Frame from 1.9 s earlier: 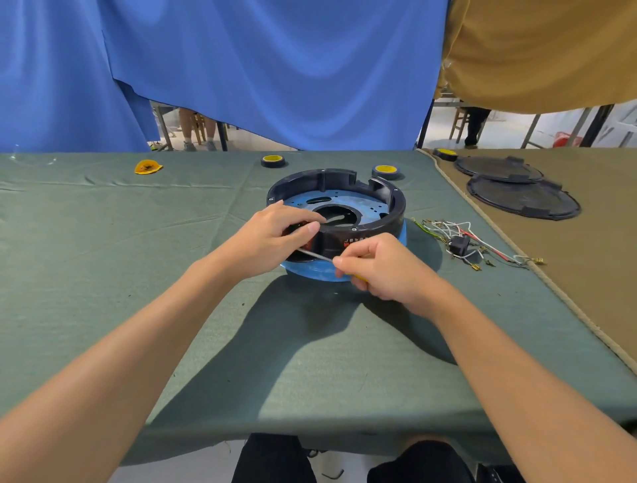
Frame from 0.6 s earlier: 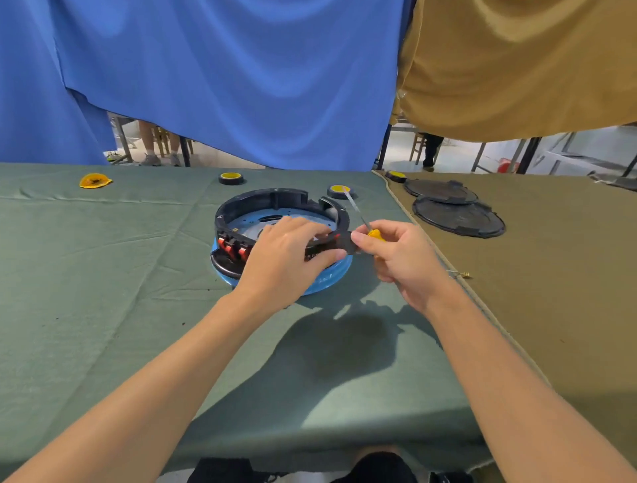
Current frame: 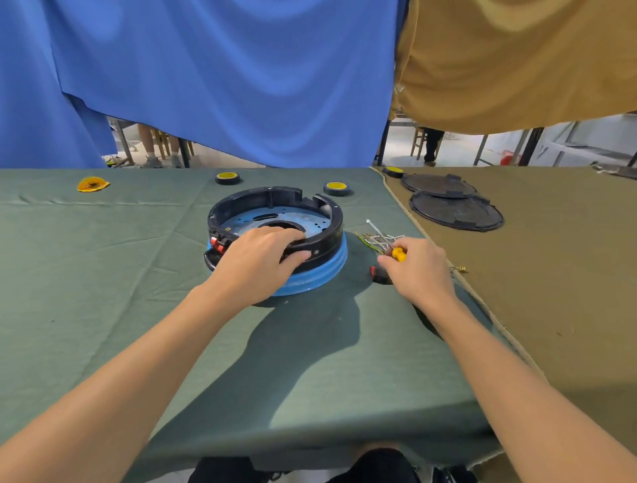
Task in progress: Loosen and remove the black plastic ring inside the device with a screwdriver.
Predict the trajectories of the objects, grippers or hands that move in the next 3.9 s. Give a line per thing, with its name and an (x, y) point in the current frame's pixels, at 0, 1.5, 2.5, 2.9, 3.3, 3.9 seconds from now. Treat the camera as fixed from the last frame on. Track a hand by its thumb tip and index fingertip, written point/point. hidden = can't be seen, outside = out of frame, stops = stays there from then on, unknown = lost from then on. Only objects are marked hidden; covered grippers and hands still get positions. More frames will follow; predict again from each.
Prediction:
round black and blue appliance base: (276, 238) (250, 233) (271, 248) (270, 249) stops
yellow-handled screwdriver: (392, 247) (300, 212) (269, 230) (265, 225) (260, 226) (263, 237)
left hand: (307, 247)/(304, 235) (260, 251)/(240, 234) (205, 231)/(210, 208) (202, 229)/(211, 208) (203, 231)/(212, 209) (202, 231)/(226, 225)
right hand: (381, 253)/(387, 259) (288, 211)/(294, 215) (255, 229)/(255, 234) (255, 227)/(258, 233) (251, 229)/(247, 234) (253, 238)/(248, 240)

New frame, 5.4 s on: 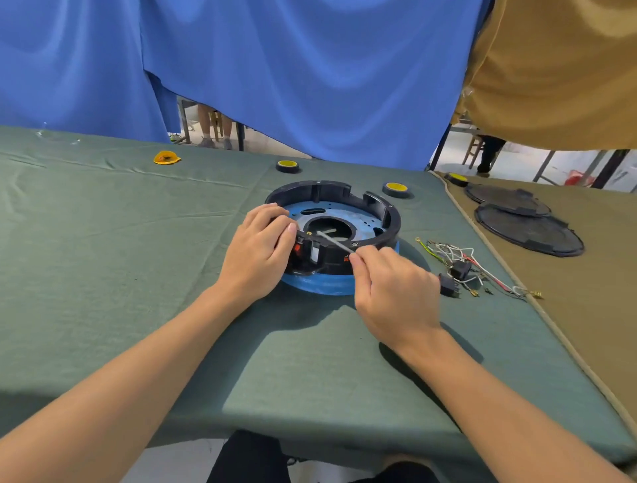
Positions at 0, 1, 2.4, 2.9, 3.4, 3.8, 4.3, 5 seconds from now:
round black and blue appliance base: (332, 235) (332, 235) (332, 233) (333, 234) (333, 234) (326, 230) (325, 229) (321, 228)
yellow-handled screwdriver: (351, 251) (335, 268) (319, 267) (342, 266) (340, 263) (342, 259) (341, 257) (338, 254)
left hand: (289, 225)/(295, 231) (293, 227)/(308, 228) (293, 226)/(307, 226) (293, 226)/(308, 223) (298, 229)/(313, 224) (297, 228)/(311, 226) (299, 231)/(309, 224) (294, 226)/(305, 222)
right hand: (363, 251)/(366, 269) (349, 274)/(355, 280) (317, 266)/(329, 289) (342, 262)/(350, 284) (343, 262)/(355, 276) (342, 258)/(350, 280) (343, 257)/(355, 267) (341, 250)/(363, 273)

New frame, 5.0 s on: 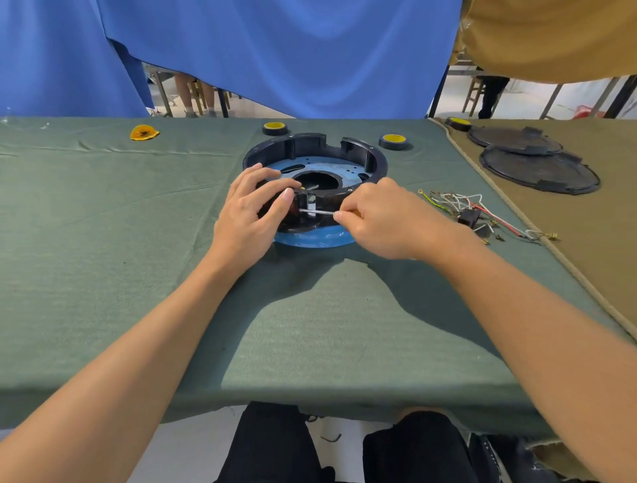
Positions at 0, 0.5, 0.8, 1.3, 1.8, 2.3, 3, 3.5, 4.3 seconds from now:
round black and blue appliance base: (315, 188) (316, 188) (315, 187) (314, 187) (304, 185) (304, 183) (292, 182) (286, 186) (265, 205)
yellow-handled screwdriver: (335, 214) (330, 224) (334, 224) (337, 218) (336, 212) (337, 217) (334, 199) (345, 219) (351, 240)
left hand: (285, 189)/(296, 184) (287, 190)/(298, 183) (286, 189)/(298, 182) (288, 190)/(298, 182) (283, 188)/(291, 180) (272, 186)/(279, 180) (274, 188)/(273, 177) (287, 184)/(286, 182) (327, 189)/(315, 184)
right hand: (338, 210)/(364, 231) (331, 220)/(347, 235) (340, 226)/(353, 238) (339, 216)/(359, 234) (338, 212)/(352, 231) (335, 214)/(358, 237) (333, 196)/(356, 204) (344, 216)/(369, 240) (349, 239)/(353, 263)

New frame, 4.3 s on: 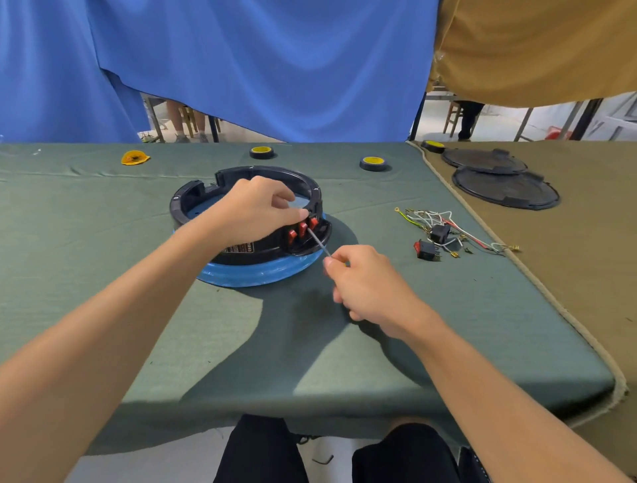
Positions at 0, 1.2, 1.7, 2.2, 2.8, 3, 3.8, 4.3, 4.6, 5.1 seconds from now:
round black and blue appliance base: (249, 225) (221, 241) (222, 242) (222, 243) (223, 243) (225, 243) (248, 230) (289, 225) (290, 224) (304, 214)
yellow-handled screwdriver: (329, 256) (309, 245) (309, 244) (308, 242) (356, 213) (355, 195) (423, 212) (417, 205) (352, 209) (334, 208)
black and red rocker switch: (315, 223) (315, 223) (315, 223) (315, 223) (316, 213) (316, 212) (415, 229) hidden hidden hidden
left hand: (306, 209)/(296, 205) (303, 211)/(302, 221) (301, 214)/(292, 204) (302, 216)/(293, 209) (302, 213)/(293, 206) (301, 215)/(305, 222) (325, 223)/(304, 222) (351, 243)/(326, 234) (351, 258)/(336, 220) (266, 234)/(235, 190)
right hand: (328, 255)/(333, 277) (304, 248)/(294, 255) (308, 248)/(300, 251) (306, 246)/(300, 255) (347, 215)/(346, 234) (330, 205)/(336, 203) (405, 225)/(409, 227) (414, 224)/(413, 215) (358, 227)/(337, 207) (318, 224)/(312, 208)

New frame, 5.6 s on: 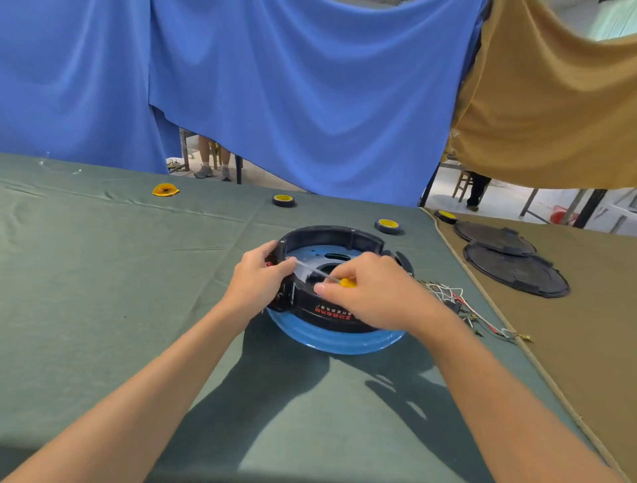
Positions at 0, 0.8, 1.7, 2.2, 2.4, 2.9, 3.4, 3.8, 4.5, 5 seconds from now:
round black and blue appliance base: (340, 288) (344, 295) (343, 295) (342, 295) (343, 294) (350, 289) (355, 290) (355, 279) stops
yellow-handled screwdriver: (334, 278) (330, 261) (326, 262) (316, 267) (317, 268) (349, 235) (326, 327) (343, 312) (338, 304) (335, 304)
left hand: (295, 260)/(300, 251) (284, 251)/(298, 242) (286, 248)/(305, 238) (285, 250)/(300, 240) (284, 248)/(301, 240) (284, 249)/(307, 245) (285, 255)/(306, 266) (272, 278)/(295, 264) (281, 286)/(298, 269) (296, 281)/(301, 280)
right hand: (316, 280)/(335, 303) (335, 254)/(332, 262) (336, 256)/(332, 266) (319, 261)/(306, 266) (319, 264)/(307, 266) (353, 238)/(346, 239) (319, 332)/(329, 332) (339, 316)/(349, 317) (332, 307)/(349, 333) (329, 306)/(348, 328)

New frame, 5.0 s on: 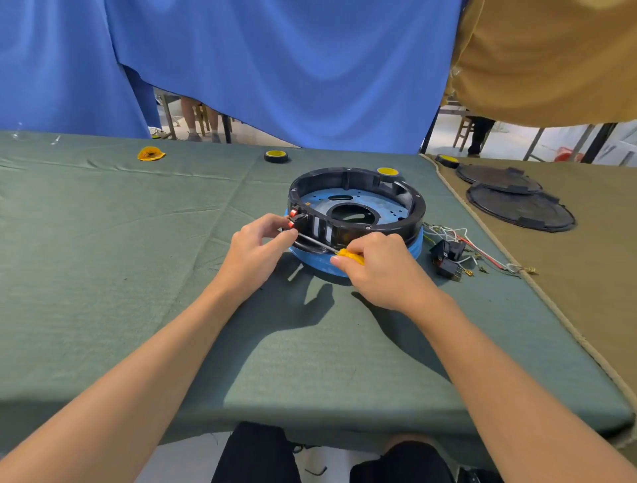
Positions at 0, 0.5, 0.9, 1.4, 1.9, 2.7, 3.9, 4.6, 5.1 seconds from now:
round black and blue appliance base: (356, 220) (358, 220) (360, 218) (360, 217) (360, 218) (345, 215) (301, 221) (307, 222) (305, 225)
yellow-handled screwdriver: (336, 251) (350, 248) (375, 214) (458, 217) (480, 250) (396, 222) (392, 220) (389, 253) (415, 224)
black and red rocker switch: (296, 225) (301, 223) (321, 217) (424, 223) (472, 262) (474, 263) (474, 263) (474, 263) hidden
left hand: (294, 230)/(300, 229) (292, 223)/(293, 225) (309, 214)/(304, 215) (392, 217)/(382, 215) (392, 227)/(374, 234) (310, 226)/(304, 196) (343, 226)/(310, 234) (353, 226)/(331, 227) (364, 220)/(317, 236)
right hand: (331, 253)/(351, 274) (345, 248)/(365, 272) (346, 216)/(347, 214) (417, 224)/(416, 232) (466, 255)/(486, 264) (381, 213)/(405, 212) (379, 217)/(385, 232) (388, 251)/(382, 264) (407, 225)/(408, 222)

